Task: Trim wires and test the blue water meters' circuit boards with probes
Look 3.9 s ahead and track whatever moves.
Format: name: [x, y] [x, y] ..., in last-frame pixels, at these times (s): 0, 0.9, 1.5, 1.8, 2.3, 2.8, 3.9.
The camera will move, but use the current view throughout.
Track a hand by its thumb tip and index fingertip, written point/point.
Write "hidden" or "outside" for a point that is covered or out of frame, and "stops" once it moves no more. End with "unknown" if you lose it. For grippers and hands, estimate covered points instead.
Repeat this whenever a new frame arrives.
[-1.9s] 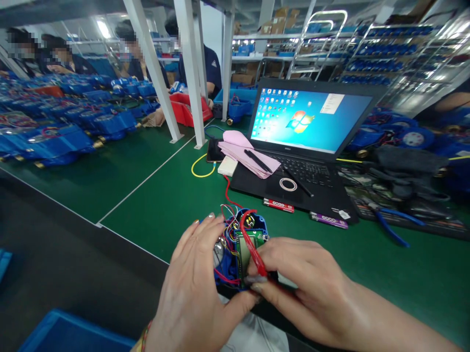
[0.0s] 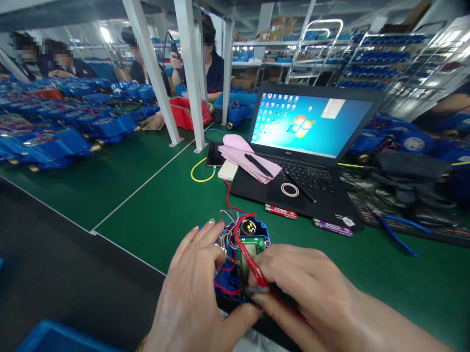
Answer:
test probe with red cable: [259, 284] [264, 299] [260, 318] [262, 301] [269, 275] [269, 276] [262, 293]
left hand: [248, 289]/[230, 264] [248, 290]/[232, 264] [243, 287]/[231, 258] [247, 286]/[229, 240] [255, 290]/[233, 233] [253, 283]/[235, 230] [249, 283]/[237, 235]
right hand: [261, 289]/[262, 306] [267, 305]/[257, 318] [272, 337]/[252, 330] [259, 306]/[252, 318] [261, 283]/[259, 285] [262, 283]/[254, 285] [260, 294]/[247, 293]

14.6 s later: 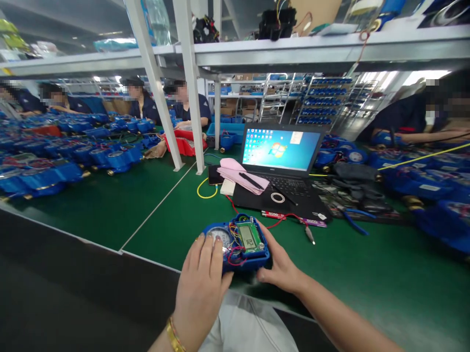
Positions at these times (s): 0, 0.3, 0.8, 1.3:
left hand: [224, 266]/[221, 241] [211, 256]/[214, 250] [221, 250]/[225, 246] [222, 245]/[226, 245]
right hand: [260, 273]/[254, 220] [254, 267]/[254, 219] stops

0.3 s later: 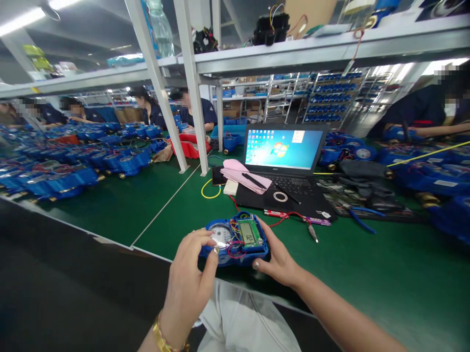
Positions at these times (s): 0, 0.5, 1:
left hand: [211, 249]/[214, 244] [221, 245]/[225, 242] [222, 240]/[226, 240]

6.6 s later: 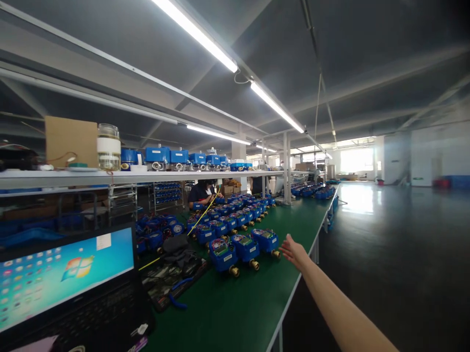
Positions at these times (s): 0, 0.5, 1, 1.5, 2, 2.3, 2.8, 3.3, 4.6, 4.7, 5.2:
blue-handled wire cutters: [176, 291] [176, 291] [176, 291] [180, 309] [180, 325] [180, 337] hidden hidden hidden hidden hidden
right hand: [284, 233]/[282, 238] [295, 284]/[293, 295] [235, 321]/[235, 326] [181, 322]/[184, 311] unknown

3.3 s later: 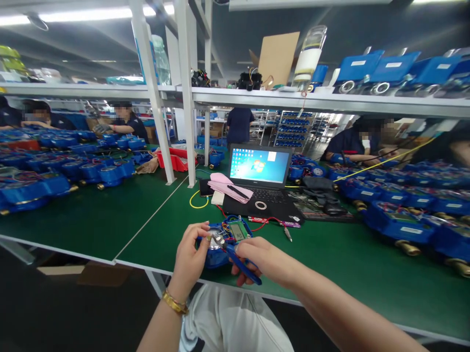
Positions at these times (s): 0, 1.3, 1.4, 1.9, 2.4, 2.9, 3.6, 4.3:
blue water meter with exposed circuit board: [223, 243] [226, 241] [226, 241] [225, 240] [236, 237] [229, 235] stops
test probe with red cable: [286, 233] [286, 233] [287, 232] [290, 226] [277, 217] [266, 227] [265, 222] [287, 234]
blue-handled wire cutters: [239, 260] [278, 238] [285, 240] stops
left hand: [208, 235]/[208, 240] [211, 234]/[211, 232] [217, 235]/[214, 228] [237, 243]/[224, 217] [251, 238]/[244, 222] [260, 236]/[261, 251] [196, 234]/[191, 228] [294, 236]/[296, 237]
right hand: [237, 255]/[236, 267] [275, 248]/[274, 233] [279, 236]/[278, 226] [283, 219]/[284, 224] [281, 212]/[275, 216] [266, 233]/[263, 229] [264, 223]/[260, 222] [288, 225]/[284, 228]

